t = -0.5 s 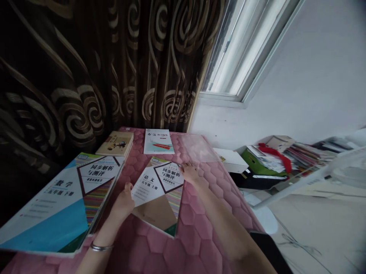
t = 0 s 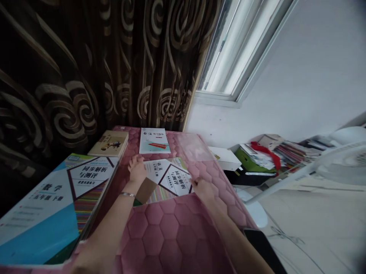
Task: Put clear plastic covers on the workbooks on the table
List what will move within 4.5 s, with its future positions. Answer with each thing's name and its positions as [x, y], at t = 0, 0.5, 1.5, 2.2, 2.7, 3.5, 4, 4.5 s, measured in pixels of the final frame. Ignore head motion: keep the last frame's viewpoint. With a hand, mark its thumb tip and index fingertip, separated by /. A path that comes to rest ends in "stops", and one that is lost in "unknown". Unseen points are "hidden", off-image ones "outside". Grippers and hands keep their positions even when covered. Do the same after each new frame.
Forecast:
left hand: [143, 166]/[143, 161] [139, 197]/[142, 189] [133, 194]/[139, 187] [137, 193]/[142, 193] [129, 192]/[136, 191] [145, 193]/[150, 193] [134, 194]/[142, 191] [133, 196]/[144, 193]
right hand: [192, 179]/[195, 184] [194, 184]/[193, 183] [189, 187]/[186, 184] [184, 195]/[182, 193] [196, 195]/[189, 193] [169, 195]/[168, 194] [194, 195]/[187, 191] [196, 187]/[191, 185]

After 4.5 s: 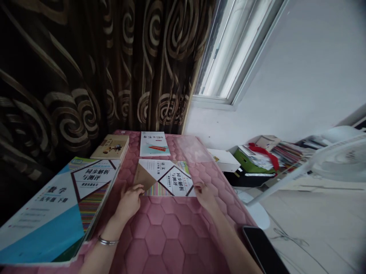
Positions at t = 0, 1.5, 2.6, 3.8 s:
left hand: [135, 198]/[145, 194] [140, 178]/[144, 175] [135, 204]/[140, 191] [140, 206]/[144, 206]
right hand: [196, 188]/[191, 186] [182, 188]/[176, 181] [181, 190]/[177, 184] [177, 207]/[178, 206]

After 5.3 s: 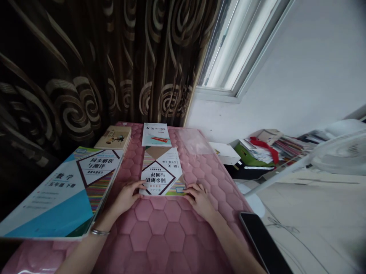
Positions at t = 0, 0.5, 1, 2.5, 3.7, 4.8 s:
white and tan Chinese workbook: [162, 170] [163, 170] [162, 177] [164, 162] stops
left hand: [139, 195]/[148, 182] [154, 196]/[161, 190] [143, 186]/[148, 190] [141, 179]/[146, 177] [139, 175]/[144, 176] [142, 177]/[151, 176]
right hand: [185, 194]/[183, 194] [180, 172]/[182, 176] [178, 180]/[183, 174] [188, 171]/[188, 168] [192, 178]/[188, 178] [194, 178]/[192, 179]

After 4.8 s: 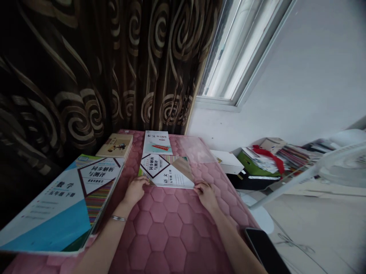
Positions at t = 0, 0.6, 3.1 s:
left hand: [142, 186]/[151, 185] [177, 187]/[178, 190] [148, 173]/[146, 171]
right hand: [196, 188]/[193, 189] [196, 181]/[193, 184] [180, 167]/[177, 170]

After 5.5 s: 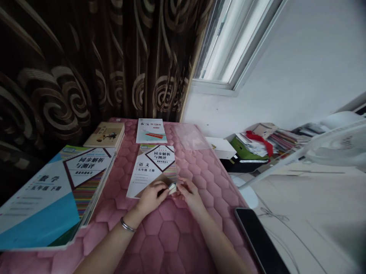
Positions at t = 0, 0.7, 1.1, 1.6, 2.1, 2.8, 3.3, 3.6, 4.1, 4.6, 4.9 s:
left hand: [168, 190]/[169, 192] [167, 188]/[168, 194] [167, 189]/[168, 195] [170, 193]/[171, 192] [167, 189]/[169, 195] [169, 191]/[170, 195] [167, 189]/[168, 192] [164, 189]/[167, 189] [169, 193]/[168, 188] [166, 189]/[167, 187] [166, 189]/[168, 181]
right hand: [177, 184]/[178, 179] [176, 184]/[177, 185] [176, 184]/[178, 187] [177, 184]/[179, 188] [176, 186]/[178, 189] [176, 187]/[179, 189] [176, 191]/[179, 189] [177, 189]/[179, 189] [176, 190]/[179, 190] [177, 189]/[178, 189] [173, 190]/[174, 183]

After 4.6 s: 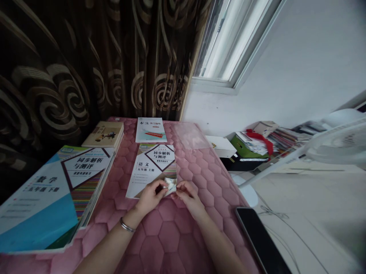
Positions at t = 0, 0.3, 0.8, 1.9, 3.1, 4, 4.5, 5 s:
white and tan Chinese workbook: [153, 170] [153, 169] [153, 170] [153, 170] [154, 171] [160, 169] [121, 172] [44, 202]
left hand: [166, 189]/[167, 187] [166, 189]/[167, 181] [168, 189]/[169, 191] [167, 190]/[168, 192] [133, 182]/[138, 177] [136, 176]/[140, 173] [74, 180]/[85, 174] outside
right hand: [177, 190]/[178, 189] [172, 190]/[173, 183] [171, 184]/[172, 185] [172, 184]/[171, 184] [176, 194]/[174, 187] [183, 177]/[178, 181] [153, 183]/[152, 179] [67, 212]/[69, 212]

